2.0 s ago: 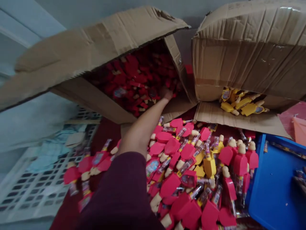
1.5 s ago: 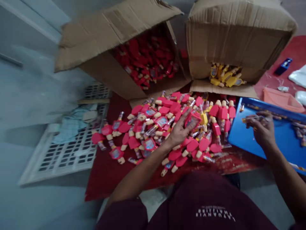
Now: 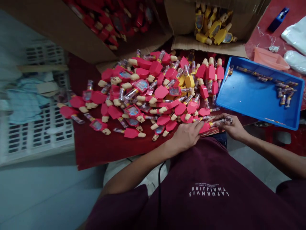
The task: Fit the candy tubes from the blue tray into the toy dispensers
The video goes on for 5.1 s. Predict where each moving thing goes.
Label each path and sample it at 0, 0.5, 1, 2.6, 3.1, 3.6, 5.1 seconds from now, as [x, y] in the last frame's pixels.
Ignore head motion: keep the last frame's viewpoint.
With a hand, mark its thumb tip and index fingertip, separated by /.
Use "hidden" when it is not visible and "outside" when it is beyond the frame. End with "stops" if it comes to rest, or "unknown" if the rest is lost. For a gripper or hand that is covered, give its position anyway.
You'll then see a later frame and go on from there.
red toy dispenser: [204, 128] [201, 128] [198, 123] hidden hidden hidden hidden
red toy dispenser: hidden hidden hidden hidden [141, 18] [152, 73] [172, 109]
candy tube: [219, 123] [214, 124] [210, 119] hidden hidden hidden hidden
candy tube: hidden hidden hidden hidden hidden [191, 63] [190, 109]
candy tube: [229, 120] [224, 122] [220, 117] hidden hidden [205, 61] [200, 108]

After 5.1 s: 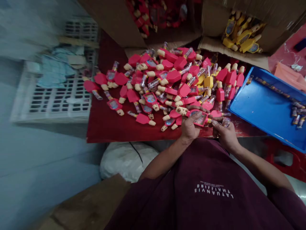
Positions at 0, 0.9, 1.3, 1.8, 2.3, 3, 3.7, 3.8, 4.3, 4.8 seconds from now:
yellow toy dispenser: hidden hidden hidden hidden hidden [234, 129] [221, 150] [222, 154] [219, 151] [213, 146]
candy tube: [225, 123] [231, 129] [263, 125] [252, 125] [241, 123] [258, 131] [245, 152] [242, 155] [236, 153] [232, 147]
left hand: [138, 114]/[133, 110] [139, 108]/[137, 107] [128, 76]/[118, 73] [162, 49]/[160, 42] unknown
right hand: [148, 122]/[148, 122] [149, 124]/[147, 121] [172, 105]/[173, 102] [209, 107]/[195, 112] [191, 107]/[188, 109] [188, 115]/[186, 109] [172, 135]/[170, 134] [171, 132]/[168, 139] [169, 131]/[167, 142] [165, 131]/[160, 132]

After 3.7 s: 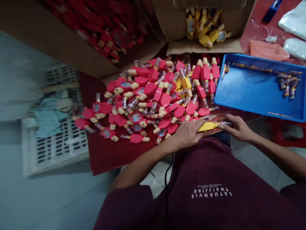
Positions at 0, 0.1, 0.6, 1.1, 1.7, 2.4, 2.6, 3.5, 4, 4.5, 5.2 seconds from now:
yellow toy dispenser: [207, 127] [209, 130] [206, 128] [200, 125] [184, 95] [175, 85] stops
yellow toy dispenser: [204, 40] [204, 40] [204, 40] [204, 40] [204, 40] [193, 49] [193, 44] [186, 87] [182, 97] [184, 102] [187, 103]
candy tube: [223, 124] [223, 128] [217, 127] [211, 122] hidden hidden hidden hidden hidden hidden hidden
candy tube: hidden hidden [226, 65] [226, 65] [226, 65] [213, 67] [213, 67] [202, 86] [193, 101] [197, 107] [202, 108]
candy tube: [224, 72] [224, 72] [224, 72] [224, 72] [224, 72] [224, 72] [210, 70] [211, 99] [205, 113] [208, 121] [213, 112]
left hand: [139, 134]/[144, 125] [138, 136]/[144, 127] [135, 134]/[140, 126] [134, 132]/[138, 123] [117, 96]/[111, 86] [140, 48]/[142, 39] [143, 44]/[139, 33] [112, 87]/[123, 84] [112, 101]/[116, 97] [118, 103]/[117, 99] [120, 100]/[120, 98]
right hand: [153, 127]/[153, 126] [152, 125]/[154, 132] [150, 125]/[154, 135] [146, 126]/[145, 128] [165, 70]/[164, 71] [159, 77]/[160, 79] [157, 78]/[159, 78] [138, 112]/[135, 100] [135, 119]/[132, 110] [135, 116]/[133, 120] [137, 115]/[136, 113]

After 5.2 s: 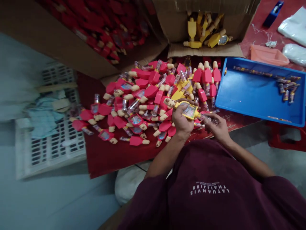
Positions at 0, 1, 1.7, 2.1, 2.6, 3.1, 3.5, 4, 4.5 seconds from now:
yellow toy dispenser: [189, 111] [188, 112] [205, 82] [191, 80] stops
yellow toy dispenser: [195, 44] [195, 44] [195, 44] [212, 31] outside [235, 91] [222, 118] [214, 126] [210, 127]
candy tube: [215, 121] [214, 122] [238, 104] [235, 93] [231, 83] [239, 94] [237, 112] [231, 121] [226, 126]
left hand: [123, 107]/[122, 105] [124, 108]/[125, 103] [131, 78]/[123, 77] [133, 51]/[129, 43] [135, 46]/[136, 54] [150, 101]/[146, 100] [147, 124]/[142, 120] [149, 130]/[144, 127] [145, 130]/[141, 126]
right hand: [139, 120]/[138, 118] [140, 121]/[139, 121] [169, 88]/[168, 91] [170, 75]/[168, 71] [169, 74]/[169, 71] [170, 87]/[168, 87] [160, 119]/[159, 110] [160, 126]/[159, 119] [158, 127]/[154, 119]

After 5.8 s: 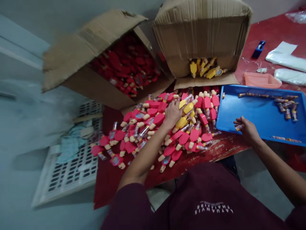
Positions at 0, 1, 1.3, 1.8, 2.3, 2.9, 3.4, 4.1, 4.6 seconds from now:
yellow toy dispenser: [183, 103] [173, 108] [173, 108] [173, 108] [173, 108] [173, 108] [173, 108] hidden hidden
yellow toy dispenser: [193, 68] [194, 89] [194, 96] [214, 144] [201, 148] [183, 139] [197, 132] [177, 118] [165, 110]
yellow toy dispenser: hidden hidden hidden hidden hidden hidden hidden [196, 81] [194, 94]
candy tube: [244, 95] [219, 101] [216, 99] [227, 143] [210, 151] [189, 141] [209, 130] hidden hidden
candy tube: hidden hidden [222, 107] [241, 146] hidden hidden hidden [231, 123] [236, 126]
right hand: [174, 118]/[171, 121] [173, 100]/[173, 99] [172, 104]/[172, 101] [169, 142]/[166, 136] [158, 153]/[157, 148] [150, 154]/[150, 150] [153, 133]/[153, 128] [177, 123]/[187, 117] [175, 123]/[177, 118]

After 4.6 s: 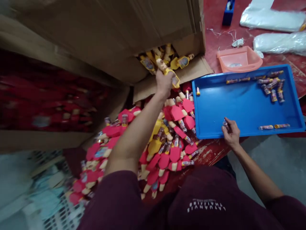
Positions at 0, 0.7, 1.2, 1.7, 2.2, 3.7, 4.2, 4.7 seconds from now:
yellow toy dispenser: [171, 91] [158, 196] [149, 226] [143, 223] [146, 224] [156, 198] [156, 208] [162, 195]
candy tube: [226, 124] [183, 197] [177, 229] [173, 214] [180, 198] [179, 200] [181, 195] [180, 202]
right hand: [157, 127]/[158, 119] [119, 196]/[120, 184] [116, 199]/[109, 212] [110, 201]/[114, 192] [116, 192]/[117, 182] [113, 195]/[116, 187] [116, 192]/[116, 183] [114, 192]/[121, 190]

